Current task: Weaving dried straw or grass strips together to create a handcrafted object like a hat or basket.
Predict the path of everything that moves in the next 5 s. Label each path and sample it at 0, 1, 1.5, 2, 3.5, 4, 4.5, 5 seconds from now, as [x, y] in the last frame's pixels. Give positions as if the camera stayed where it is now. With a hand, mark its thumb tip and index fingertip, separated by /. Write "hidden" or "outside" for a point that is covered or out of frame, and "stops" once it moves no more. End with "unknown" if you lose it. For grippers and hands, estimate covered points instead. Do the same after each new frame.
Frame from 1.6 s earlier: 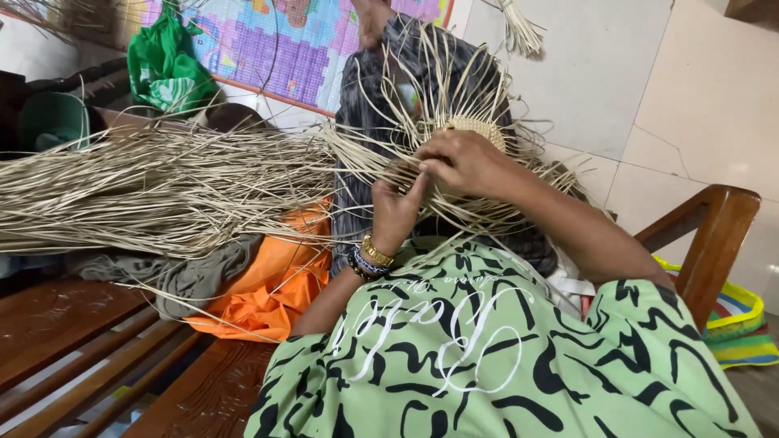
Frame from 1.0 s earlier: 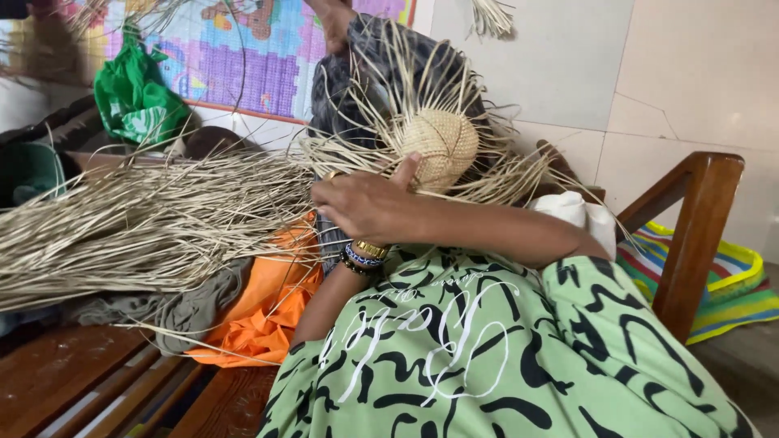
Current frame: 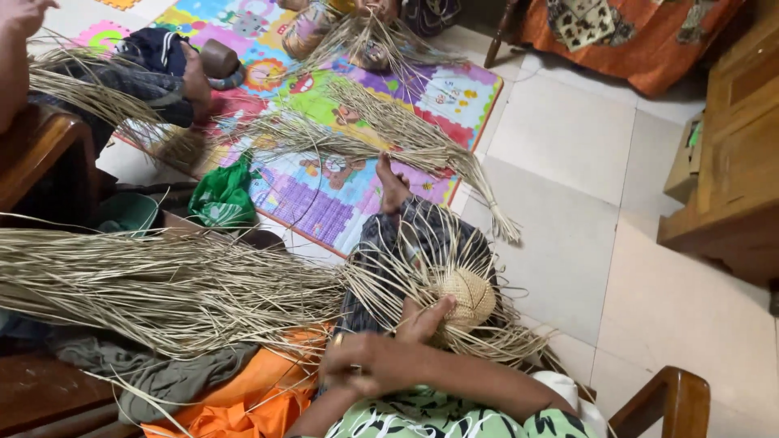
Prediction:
partly woven straw basket with loose strands: [464, 299] [458, 300] [451, 296] [449, 293] [449, 282] stops
left hand: [449, 297]/[414, 306] [446, 321]/[415, 301] [407, 340]/[405, 334] [416, 303]/[413, 307] [421, 312]/[426, 318] [428, 316]/[427, 320] [432, 312]/[435, 308] [431, 302]/[429, 316]
right hand: [339, 372]/[328, 373] [441, 335]/[436, 338] [437, 323]/[440, 326] [434, 320]/[437, 326] [429, 324]/[433, 329] [432, 312]/[431, 306] [430, 306]/[422, 296] [438, 312]/[428, 305]

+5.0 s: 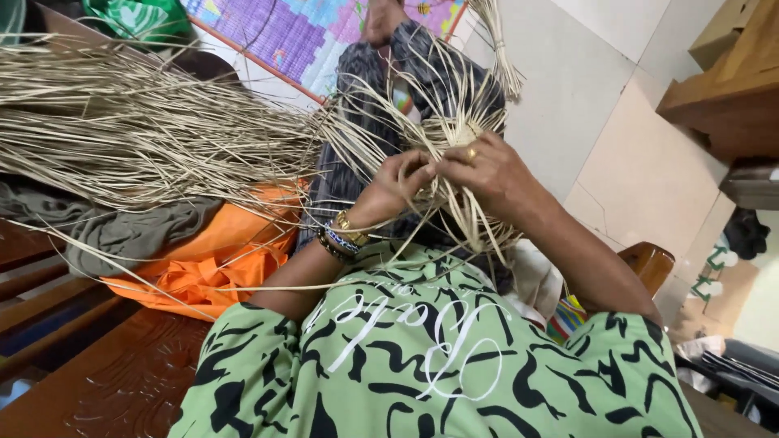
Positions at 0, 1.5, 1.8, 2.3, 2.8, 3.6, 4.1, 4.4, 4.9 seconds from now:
partly woven straw basket with loose strands: [460, 142] [457, 147] [458, 150] [465, 145] [469, 160] [470, 156] [472, 157] [465, 154] [477, 164]
left hand: [440, 168]/[434, 183] [442, 175]/[438, 182] [436, 183]/[441, 179] [451, 178]/[450, 177] [442, 187]/[444, 191] [435, 165]/[435, 171] [469, 142]/[465, 149] [435, 146]/[425, 156] [466, 185]/[446, 175]
right hand: [442, 179]/[432, 170] [451, 184]/[433, 172] [444, 186]/[437, 176] [438, 160]/[437, 155] [452, 206]/[440, 198] [457, 218]/[442, 207] [433, 215]/[437, 201] [699, 225]/[718, 180] [487, 238]/[495, 184]

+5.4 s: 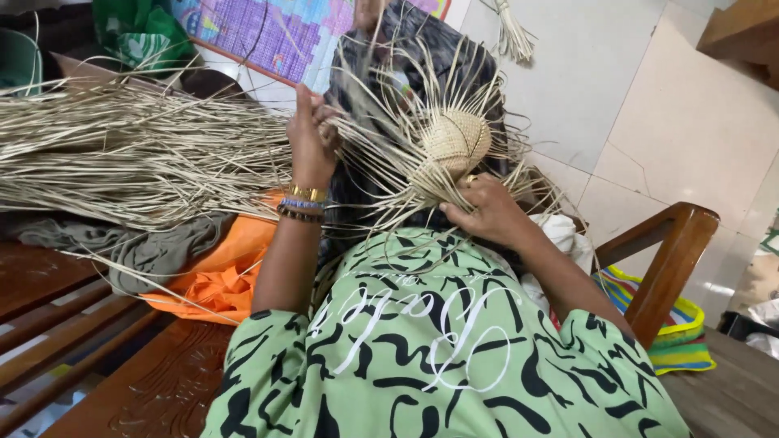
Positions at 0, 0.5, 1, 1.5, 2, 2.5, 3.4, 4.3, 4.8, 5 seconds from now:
partly woven straw basket with loose strands: [454, 144] [462, 147] [455, 154] [421, 137] [426, 125] [417, 123] [419, 114] [428, 96] [417, 101] [415, 101]
left hand: [303, 86]/[327, 109] [393, 148]/[416, 165] [409, 127]/[396, 99] [278, 127]/[245, 125] [404, 159]/[402, 162] [389, 154]/[389, 151] [399, 139]/[392, 138] [378, 113]/[375, 127] [372, 142]/[372, 150] [369, 141]/[372, 145]
right hand: [447, 207]/[458, 208] [462, 223]/[466, 224] [424, 229]/[421, 223] [400, 206]/[391, 189] [402, 203]/[406, 199] [412, 170]/[408, 160] [298, 266]/[276, 260] [401, 135]/[404, 140] [398, 150]/[397, 147] [412, 141]/[407, 144]

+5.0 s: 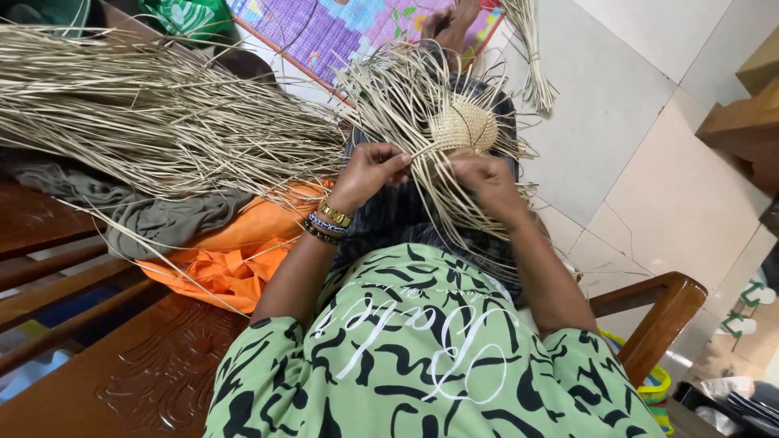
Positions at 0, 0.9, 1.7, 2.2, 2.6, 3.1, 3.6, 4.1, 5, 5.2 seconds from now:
partly woven straw basket with loose strands: [463, 130] [471, 126] [473, 128] [473, 129] [469, 129] [468, 132] [472, 132] [477, 140] [477, 140] [469, 144]
left hand: [410, 158]/[411, 162] [415, 169]/[420, 161] [426, 166]/[426, 169] [426, 168]/[427, 166] [422, 160]/[422, 164] [429, 161]/[429, 173] [437, 168]/[437, 174] [445, 174]/[442, 179] [447, 162]/[442, 169] [437, 170]/[433, 172]
right hand: [452, 167]/[446, 168] [425, 152]/[419, 161] [428, 165]/[426, 162] [418, 161]/[422, 158] [428, 180]/[433, 173] [426, 174]/[427, 172] [433, 174]/[436, 170] [423, 162]/[418, 149] [440, 164]/[438, 159] [448, 187]/[441, 187]

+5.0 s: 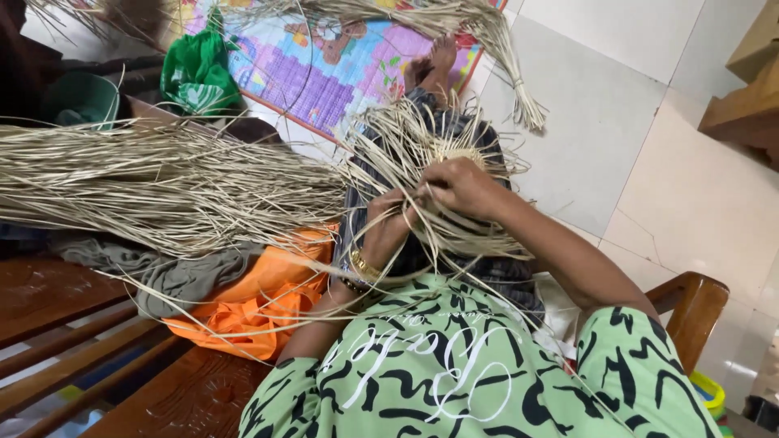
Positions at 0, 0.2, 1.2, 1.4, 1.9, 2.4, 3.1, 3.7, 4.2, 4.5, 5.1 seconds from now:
partly woven straw basket with loose strands: [456, 169] [451, 174] [443, 180] [447, 176] [433, 181] [428, 172] [438, 171] [454, 183] [445, 175] stops
left hand: [430, 193]/[428, 200] [427, 201]/[425, 203] [414, 192]/[405, 203] [413, 184]/[406, 194] [406, 176]/[404, 198] [391, 164]/[382, 182] [407, 165]/[395, 194] [417, 188]/[412, 196] [416, 196]/[413, 198] [416, 195]/[403, 193] [399, 201]/[385, 209]
right hand: [426, 195]/[424, 191] [436, 215]/[430, 216] [425, 228]/[404, 194] [392, 250]/[391, 199] [441, 273]/[439, 257] [603, 257]/[606, 247] [557, 188]/[589, 165] [407, 239]/[407, 243] [412, 202]/[407, 196] [415, 197]/[412, 191] [378, 217]/[378, 214]

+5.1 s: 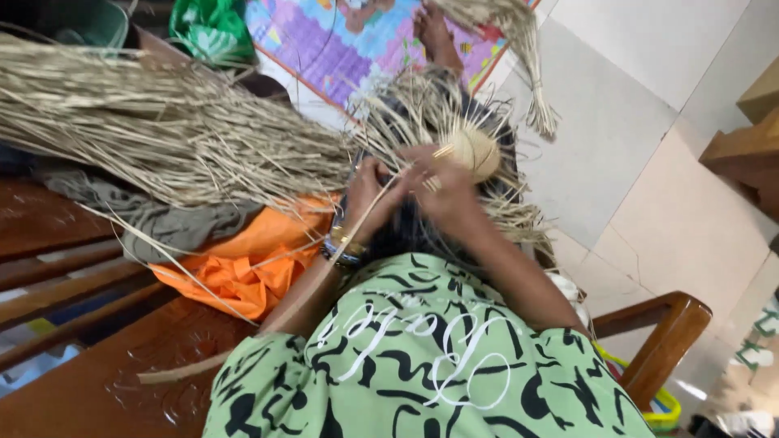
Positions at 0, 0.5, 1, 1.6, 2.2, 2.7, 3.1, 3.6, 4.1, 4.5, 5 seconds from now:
left hand: [410, 179]/[394, 185] [418, 135]/[408, 157] [417, 163]/[413, 173] [419, 169]/[422, 167] [425, 172]/[425, 173] [427, 176]/[430, 182] [424, 182]/[421, 186] [430, 176]/[432, 174] [428, 173]/[435, 172] [427, 176]/[429, 171] [428, 168]/[430, 177]
right hand: [395, 189]/[394, 187] [454, 167]/[459, 196] [436, 183]/[434, 185] [443, 176]/[434, 149] [418, 166]/[422, 160] [417, 139]/[423, 170] [422, 168]/[423, 171] [427, 165]/[429, 165] [430, 185]/[423, 179] [426, 168]/[428, 164] [434, 187]/[438, 191]

